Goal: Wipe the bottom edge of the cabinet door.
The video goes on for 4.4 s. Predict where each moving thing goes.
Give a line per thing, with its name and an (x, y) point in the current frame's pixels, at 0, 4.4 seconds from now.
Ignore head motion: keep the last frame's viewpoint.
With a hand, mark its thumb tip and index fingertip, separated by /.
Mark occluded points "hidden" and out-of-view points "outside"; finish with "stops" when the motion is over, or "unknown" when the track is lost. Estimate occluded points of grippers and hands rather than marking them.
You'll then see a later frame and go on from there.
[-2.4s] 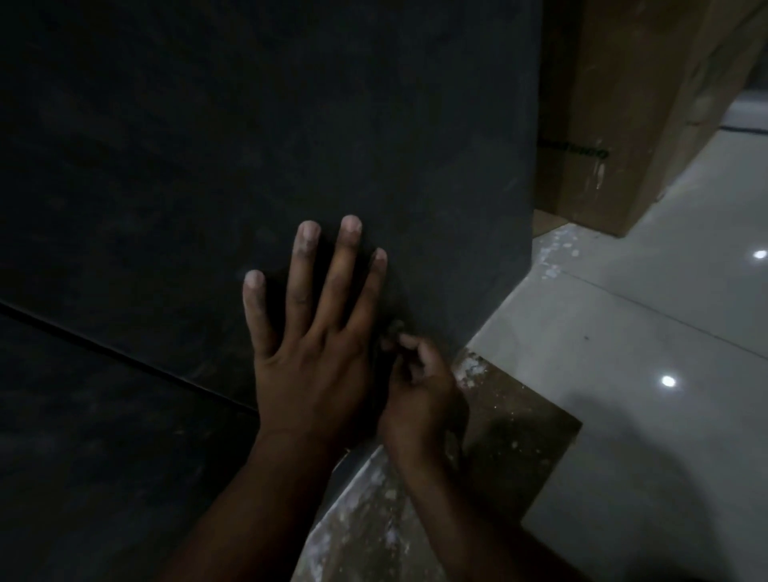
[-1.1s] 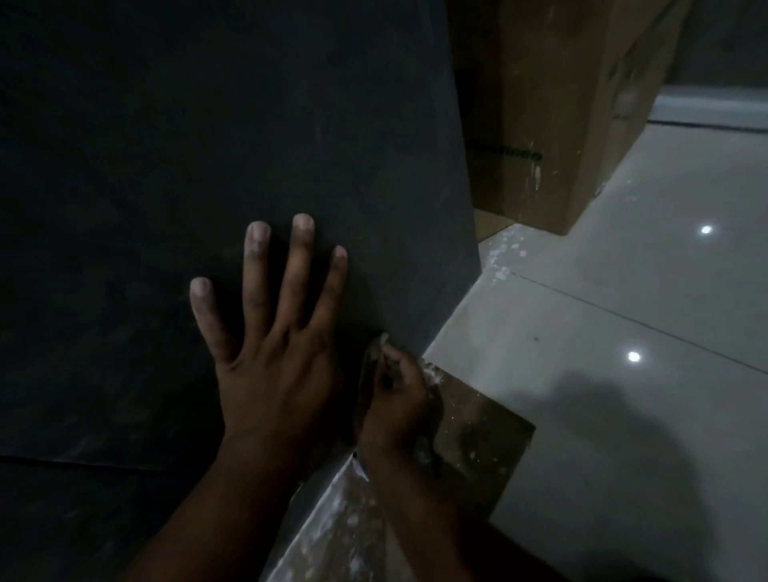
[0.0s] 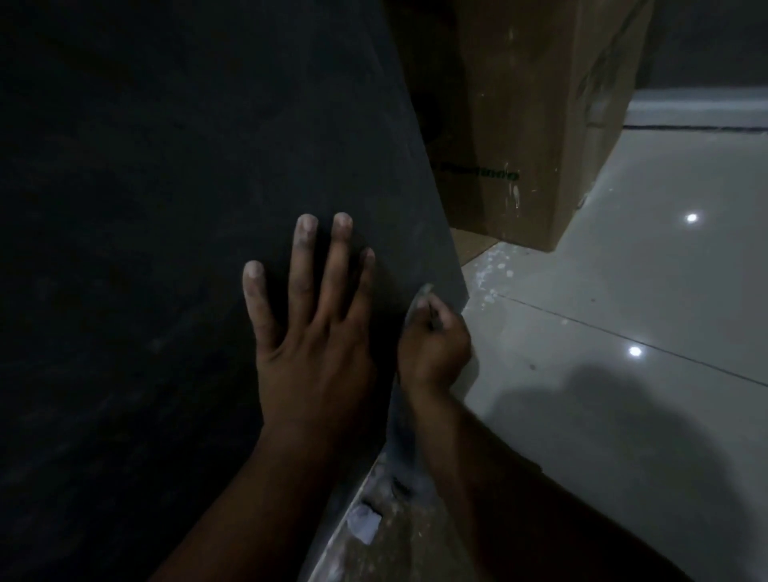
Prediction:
gray cleaning rag: (404, 426) outside
left hand: (374, 312)/(361, 244) outside
right hand: (427, 302)/(429, 293) outside

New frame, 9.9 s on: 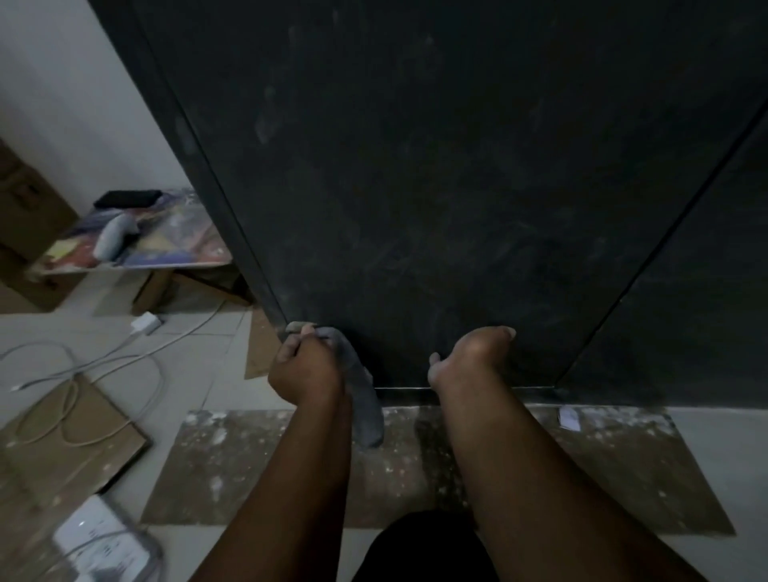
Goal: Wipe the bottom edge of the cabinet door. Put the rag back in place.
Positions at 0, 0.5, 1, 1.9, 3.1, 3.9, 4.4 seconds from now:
gray cleaning rag: (358, 382) (331, 329) (342, 256) outside hidden hidden hidden
left hand: (309, 327)/(321, 334) (260, 228)/(277, 240) (237, 77)/(266, 100) unknown

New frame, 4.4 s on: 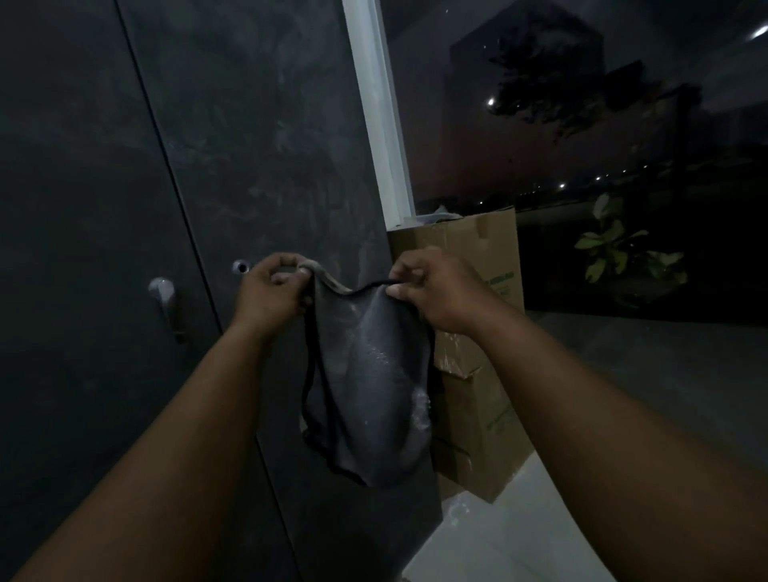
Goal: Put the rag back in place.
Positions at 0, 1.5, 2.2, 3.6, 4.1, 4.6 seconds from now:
gray cleaning rag: (370, 378) (247, 41) outside (417, 163) (426, 199) (427, 213)
left hand: (304, 270)/(309, 272) outside outside/(397, 21) (411, 167)/(411, 159) (414, 197)/(423, 188) (420, 216)/(423, 216)
right hand: (387, 290)/(392, 286) (260, 1)/outside outside (423, 152)/(428, 160) (423, 201)/(433, 214) (427, 200)/(424, 202)

